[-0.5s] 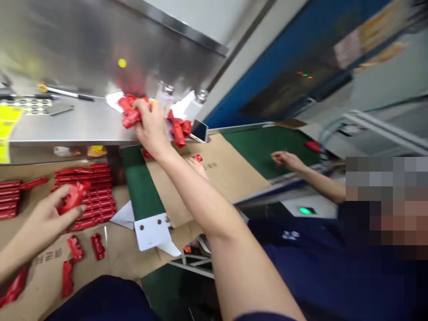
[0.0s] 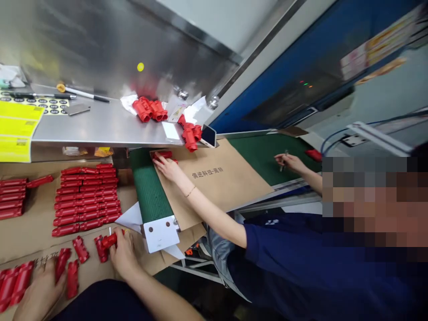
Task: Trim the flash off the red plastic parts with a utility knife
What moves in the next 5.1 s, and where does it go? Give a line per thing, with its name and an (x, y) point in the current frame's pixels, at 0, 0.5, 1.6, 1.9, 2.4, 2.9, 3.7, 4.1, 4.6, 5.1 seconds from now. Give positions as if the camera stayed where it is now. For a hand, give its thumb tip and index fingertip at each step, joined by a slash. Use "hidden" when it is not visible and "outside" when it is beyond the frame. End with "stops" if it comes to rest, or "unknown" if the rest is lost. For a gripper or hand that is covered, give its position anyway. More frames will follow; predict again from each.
bunch of red plastic parts: (150, 110) (150, 110) (151, 119) (149, 116) (131, 99) (131, 106) (41, 300) (40, 298) (46, 293) (46, 295)
bunch of red plastic parts: (190, 133) (190, 133) (184, 137) (193, 133) (174, 124) (151, 113) (76, 299) (98, 278) (113, 243) (123, 245)
left hand: (63, 269)/(57, 263) (121, 153)/(120, 142) (153, 120)/(163, 115) (158, 119)/(164, 113) (138, 93)/(133, 92) (141, 89)/(141, 96) (58, 284)/(57, 274) (53, 296)/(34, 292) (52, 295)/(46, 287) (50, 294)/(45, 290)
right hand: (112, 247)/(110, 235) (167, 145)/(170, 142) (185, 125)/(191, 123) (193, 122)/(195, 125) unknown

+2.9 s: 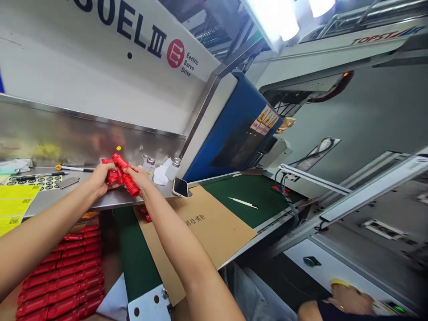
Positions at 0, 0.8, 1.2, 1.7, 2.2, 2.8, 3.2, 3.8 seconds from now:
bunch of red plastic parts: (111, 174) outside outside outside outside outside outside outside
bunch of red plastic parts: (127, 177) outside outside outside outside outside outside outside
left hand: (118, 163)/(119, 167) outside outside outside outside outside outside outside
right hand: (123, 166)/(122, 168) outside outside outside outside/(113, 319) outside outside outside

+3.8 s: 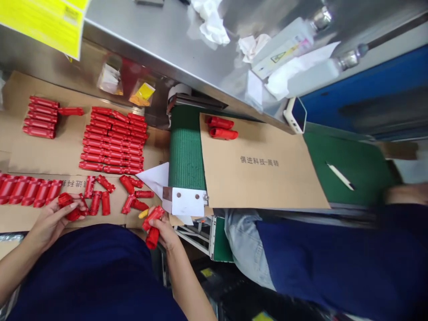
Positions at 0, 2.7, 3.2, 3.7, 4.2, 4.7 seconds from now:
bunch of red plastic parts: (71, 207) hidden hidden (65, 228) (74, 211) (57, 230)
bunch of red plastic parts: (153, 226) (148, 239) (141, 208) hidden hidden hidden
right hand: (145, 215)/(145, 216) (145, 235)/(145, 237) (148, 206)/(141, 213) (109, 244)/(108, 240) (114, 192)/(119, 187) (99, 213)/(95, 210)

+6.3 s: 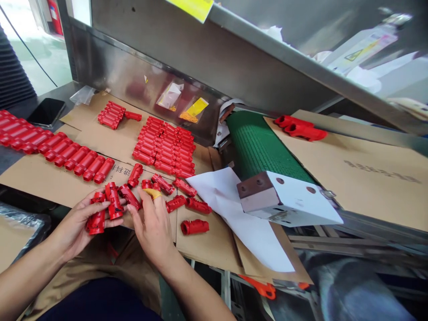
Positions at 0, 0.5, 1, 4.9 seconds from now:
red plastic part: (96, 214) (134, 280) hidden hidden
left hand: (111, 204)/(113, 189) (106, 203)/(109, 191) (125, 209)/(117, 201) unknown
right hand: (130, 207)/(136, 191) (137, 285)/(137, 265) (151, 264)/(152, 267) unknown

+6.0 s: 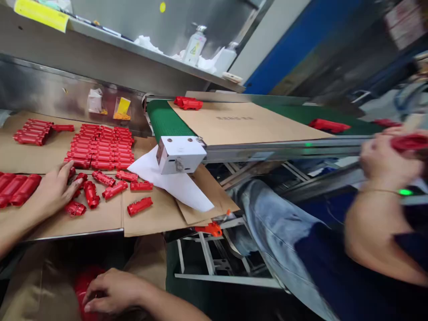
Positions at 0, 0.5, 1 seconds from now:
left hand: (77, 177)/(71, 163) (113, 196)/(112, 191) (119, 204)/(120, 188)
right hand: (81, 320)/(89, 313) (144, 193)/(140, 183) (147, 195)/(146, 187)

